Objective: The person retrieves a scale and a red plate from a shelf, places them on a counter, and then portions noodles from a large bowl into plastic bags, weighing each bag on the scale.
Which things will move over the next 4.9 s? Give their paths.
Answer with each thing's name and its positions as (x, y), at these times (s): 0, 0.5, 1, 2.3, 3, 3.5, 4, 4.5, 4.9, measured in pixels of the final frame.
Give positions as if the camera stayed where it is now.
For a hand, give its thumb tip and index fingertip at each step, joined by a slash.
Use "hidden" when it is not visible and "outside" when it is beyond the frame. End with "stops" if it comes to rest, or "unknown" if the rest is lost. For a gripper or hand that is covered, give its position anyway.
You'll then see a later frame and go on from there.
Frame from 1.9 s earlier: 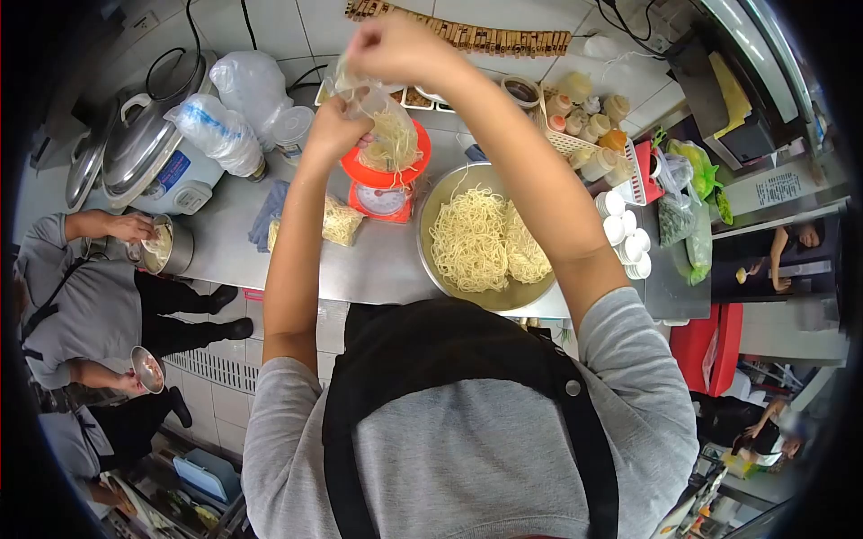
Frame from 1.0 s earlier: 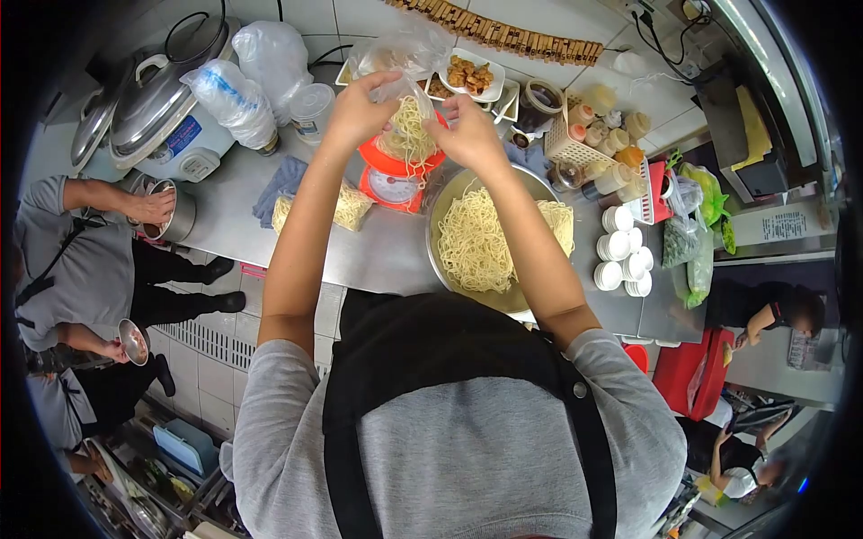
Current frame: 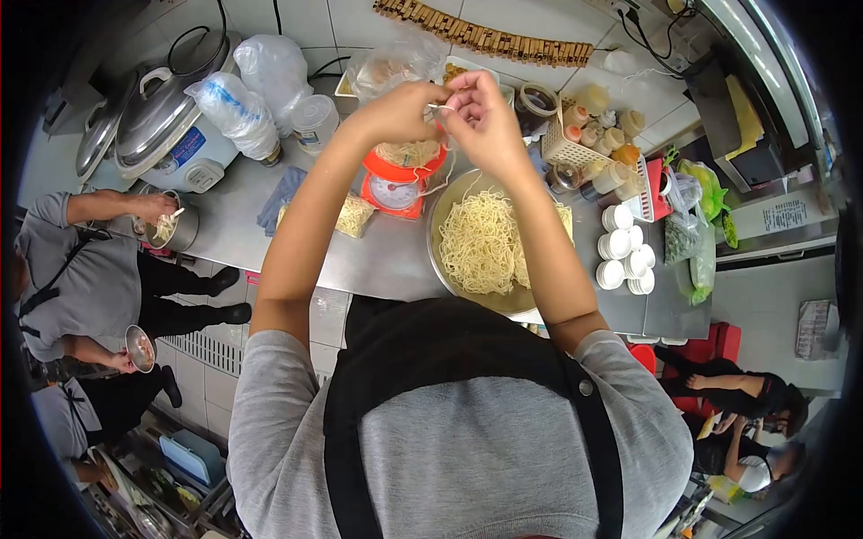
clear plastic bag of noodles: (406, 146) (410, 129) (408, 133) (404, 127) (379, 245) (382, 256) (387, 246) (378, 270) (374, 282)
few noodle strands: (442, 146) (576, 118) (525, 209) hidden hidden hidden hidden hidden hidden
left hand: (442, 126)/(449, 107) (428, 93)/(422, 93) (397, 106)/(399, 84) (378, 99)/(379, 78) (341, 235)/(332, 246) (355, 286)/(341, 276) (368, 224)/(377, 222) (371, 241)/(384, 251) (375, 270)/(372, 258)
right hand: (449, 111)/(459, 92) (616, 107)/(615, 87) (527, 181)/(528, 171) (412, 99)/(423, 76) (412, 220)/(410, 212) (417, 229)/(415, 222) (389, 270)/(388, 255) (389, 284)/(379, 263) (371, 265)/(383, 259)

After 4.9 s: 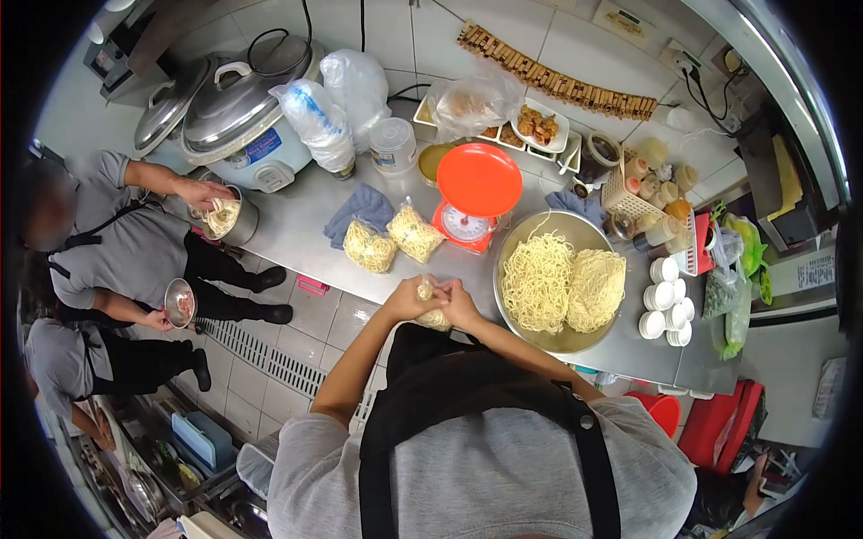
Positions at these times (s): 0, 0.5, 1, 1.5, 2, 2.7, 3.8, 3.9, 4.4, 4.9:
clear plastic bag of noodles: (433, 307) (399, 279) stops
empty clear plastic bag: hidden hidden (311, 105) (279, 74) (500, 245) (495, 226) (425, 204) (433, 203) (429, 208) (432, 198)
bunch of loose yellow noodles: (537, 282) (537, 282) (537, 282) (537, 282) (537, 282) (537, 282) (537, 282) (553, 275) (548, 295) (598, 245)
left hand: (441, 297)/(437, 285) (403, 250)/(399, 233) (314, 85)/(284, 80) (243, 41)/(240, 42) (442, 183)/(441, 173) (450, 242)/(463, 255) (400, 246)/(393, 221) (406, 243)/(400, 220) (403, 250)/(396, 230) (406, 240)/(400, 225)
right hand: (435, 291)/(445, 287) (429, 301)/(440, 285) (447, 300)/(450, 287) (467, 289)/(467, 276) (516, 253)/(522, 242) (524, 248)/(537, 261) (544, 259)/(551, 236) (533, 256)/(545, 242) (534, 312)/(529, 276) (580, 261)/(583, 243)

